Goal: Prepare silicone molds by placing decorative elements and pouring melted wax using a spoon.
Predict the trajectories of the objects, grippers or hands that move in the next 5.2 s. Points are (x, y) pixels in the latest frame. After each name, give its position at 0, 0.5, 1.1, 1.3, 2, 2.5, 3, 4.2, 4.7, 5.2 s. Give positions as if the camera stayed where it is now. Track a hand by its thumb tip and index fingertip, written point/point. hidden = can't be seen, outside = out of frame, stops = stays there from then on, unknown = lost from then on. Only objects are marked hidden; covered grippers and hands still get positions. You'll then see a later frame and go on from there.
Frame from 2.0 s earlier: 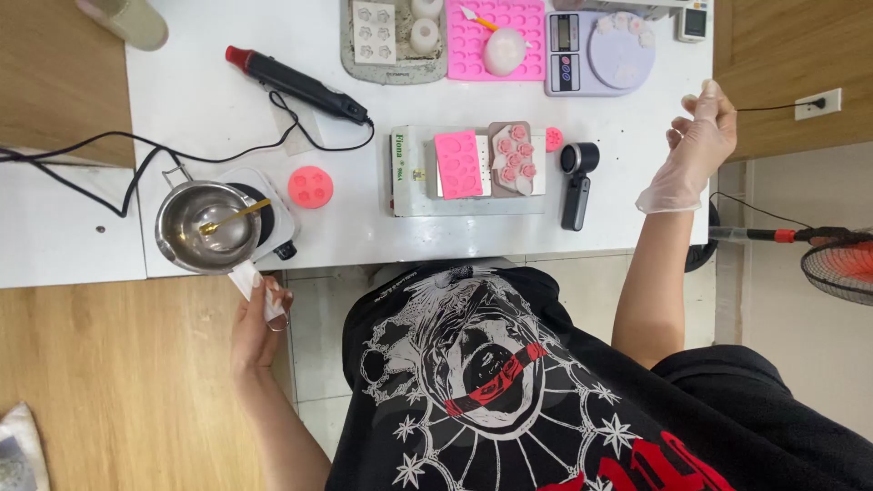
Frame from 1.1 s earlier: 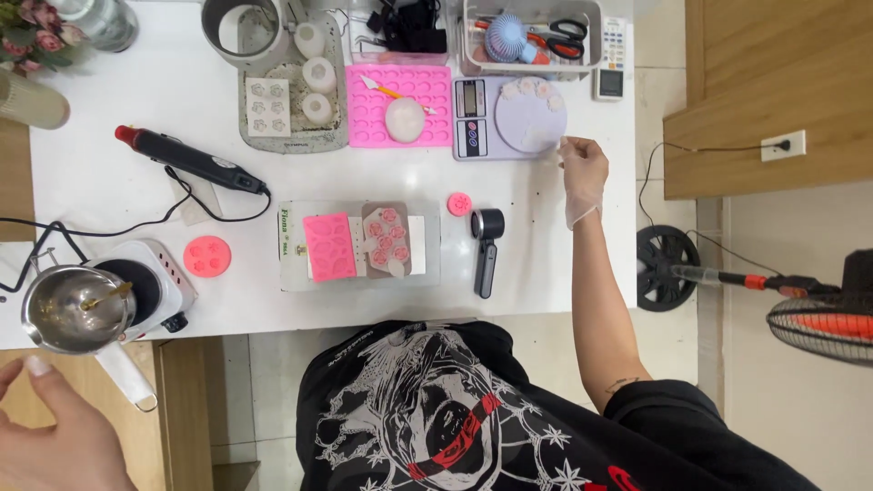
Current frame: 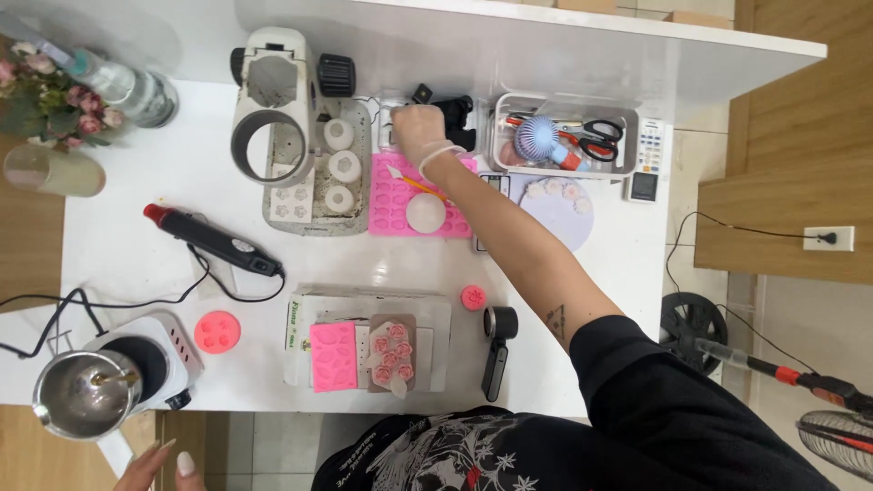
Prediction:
curved metal tweezers: hidden (327, 259) (438, 355) (467, 350) (594, 255) (574, 247) (567, 239) (568, 229) stops
left hand: (178, 471)/(163, 452) (252, 353)/(305, 313) (442, 411)/(462, 414) (461, 410)/(473, 408) (504, 447)/(500, 426) (499, 451)/(495, 429) (497, 444)/(494, 422) stops
right hand: (397, 124)/(400, 122) (326, 205)/(336, 209) (437, 402)/(430, 377) (464, 378)/(454, 366) (589, 260)/(593, 252) (576, 249)/(579, 244) (569, 242)/(573, 241) (574, 233)/(580, 229) stops

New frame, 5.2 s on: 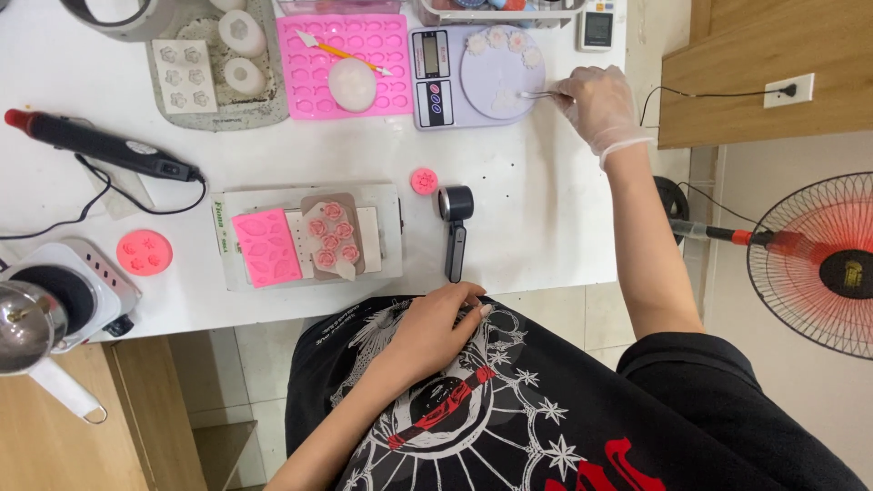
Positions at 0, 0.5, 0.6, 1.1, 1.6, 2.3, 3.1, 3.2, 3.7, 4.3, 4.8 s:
curved metal tweezers: (547, 94) (488, 94) (468, 113) (358, 227) (345, 232) (344, 236) (342, 231) (341, 233) (336, 233) (341, 233) (345, 235)
small white wax leaf: (520, 95) (451, 107) (438, 126) hidden hidden hidden hidden hidden hidden hidden hidden
left hand: (485, 310)/(478, 294) (382, 288)/(291, 283) (382, 272)/(284, 273) (372, 249)/(291, 245) (363, 248)/(295, 238) (362, 261)/(323, 248) (361, 260)/(330, 246) (361, 261)/(331, 247) (361, 262)/(333, 247) (361, 260)/(325, 246) (362, 261)/(326, 245)
right hand: (554, 96)/(560, 95) (501, 98)/(500, 92) (465, 120)/(456, 113) (382, 229)/(352, 219) (368, 228)/(345, 225) (365, 228)/(349, 225) (369, 218)/(347, 214) (367, 220)/(343, 216) (360, 222)/(345, 217) (365, 224)/(348, 218) (366, 225)/(352, 218)

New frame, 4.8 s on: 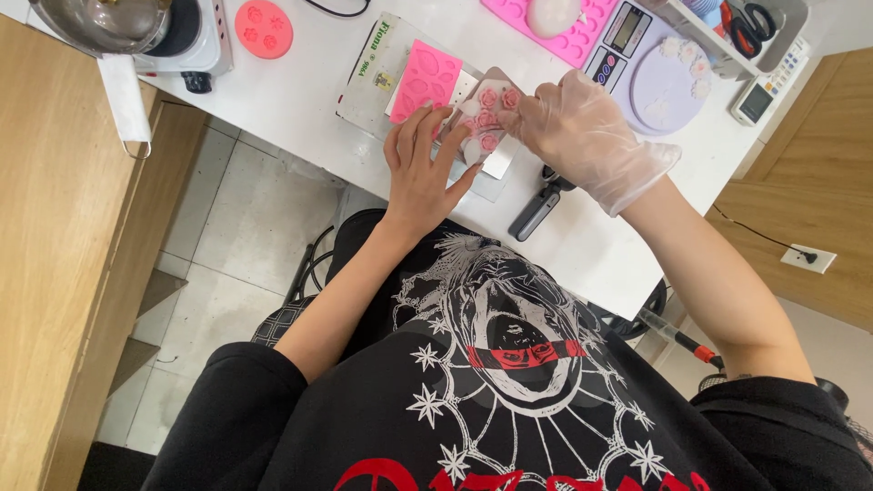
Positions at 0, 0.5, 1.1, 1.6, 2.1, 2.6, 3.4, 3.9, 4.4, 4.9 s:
curved metal tweezers: (494, 125) (507, 127) (503, 124) (501, 127) (502, 123) (512, 125) (538, 132) (543, 144) (529, 146) (516, 144)
left hand: (475, 165)/(463, 126) (476, 165)/(470, 127) (475, 165)/(477, 131) (475, 165)/(469, 129) (475, 165)/(460, 118) (479, 166)/(458, 112) (498, 173)/(462, 95) (491, 160)/(485, 79) (489, 162)/(489, 85) (489, 170)/(485, 91)
right hand: (523, 128)/(515, 114) (521, 128)/(543, 119) (528, 132)/(518, 119) (526, 132)/(516, 118) (527, 131)/(518, 117) (529, 130)/(547, 125) (552, 142)/(554, 140) (554, 156)/(550, 148) (540, 161)/(541, 151) (527, 153)/(526, 146)

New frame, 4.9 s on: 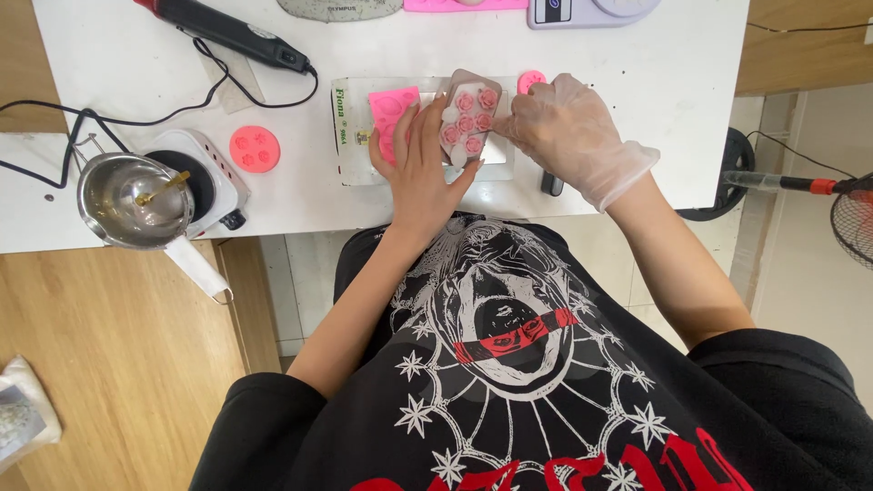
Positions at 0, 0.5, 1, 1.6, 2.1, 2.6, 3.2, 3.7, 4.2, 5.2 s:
curved metal tweezers: (491, 130) (488, 129) (483, 131) (483, 133) (485, 133) (481, 139) (482, 138) (480, 140) (541, 123) (532, 97)
left hand: (480, 163)/(437, 102) (469, 165)/(434, 114) (469, 167)/(435, 114) (470, 168)/(436, 117) (470, 168)/(438, 118) (470, 166)/(435, 120) (469, 170)/(437, 122) (466, 172)/(438, 124) (473, 180)/(440, 126) (488, 205)/(457, 129)
right hand: (504, 132)/(501, 126) (497, 131)/(523, 121) (497, 135)/(509, 126) (505, 134)/(497, 124) (498, 135)/(516, 124) (493, 140)/(509, 126) (493, 139)/(509, 123) (494, 139)/(510, 126) (539, 136)/(542, 125) (538, 103)/(518, 105)

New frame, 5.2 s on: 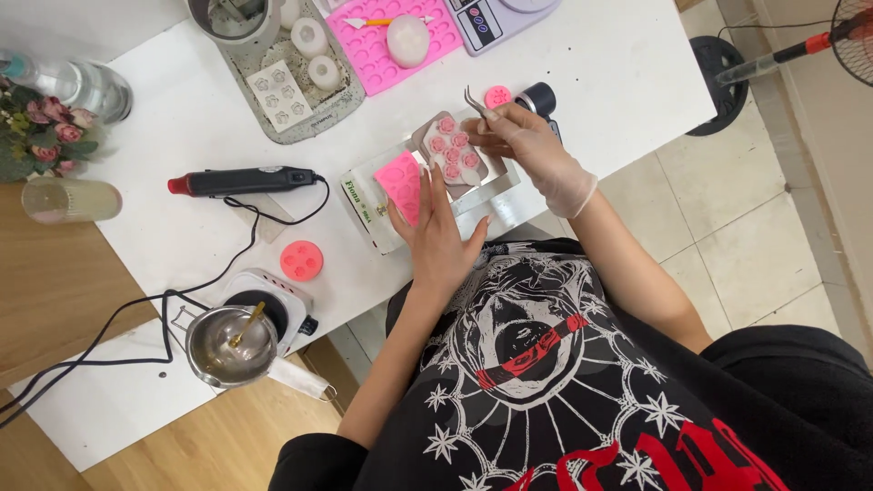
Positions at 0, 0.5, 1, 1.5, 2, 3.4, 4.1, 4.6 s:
curved metal tweezers: (484, 112) (489, 177) (484, 169) stops
left hand: (488, 220)/(431, 169) (474, 225)/(434, 180) (473, 222)/(434, 183) (471, 219)/(431, 182) stops
right hand: (491, 115)/(476, 124) (496, 180)/(495, 189) (491, 172)/(487, 179) stops

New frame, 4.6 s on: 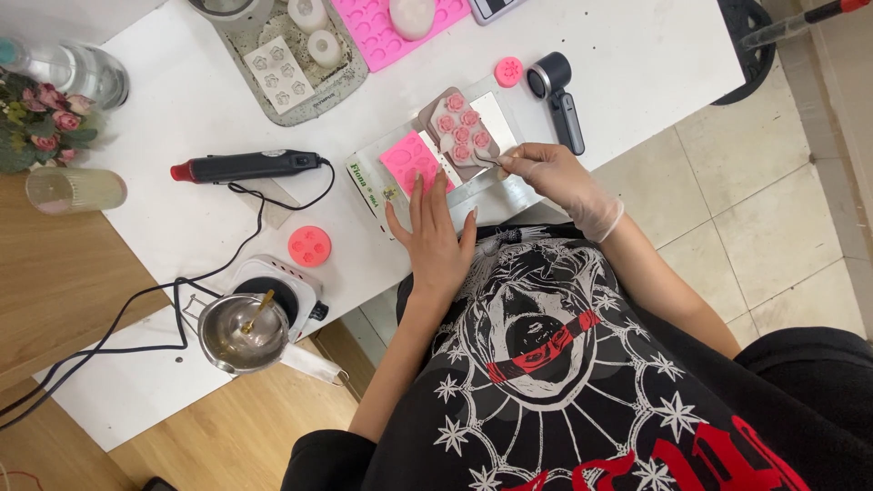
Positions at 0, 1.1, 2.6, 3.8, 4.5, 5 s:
curved metal tweezers: (494, 161) (494, 157) (507, 150) (535, 76) outside outside
left hand: (473, 214)/(439, 176) (472, 214)/(439, 176) (470, 216)/(437, 178) (421, 185)/(413, 180) (263, 365)/(235, 395) (304, 335)/(327, 312)
right hand: (503, 161)/(498, 176) (503, 160)/(501, 172) (515, 154)/(511, 175) (542, 88)/(530, 107) outside outside

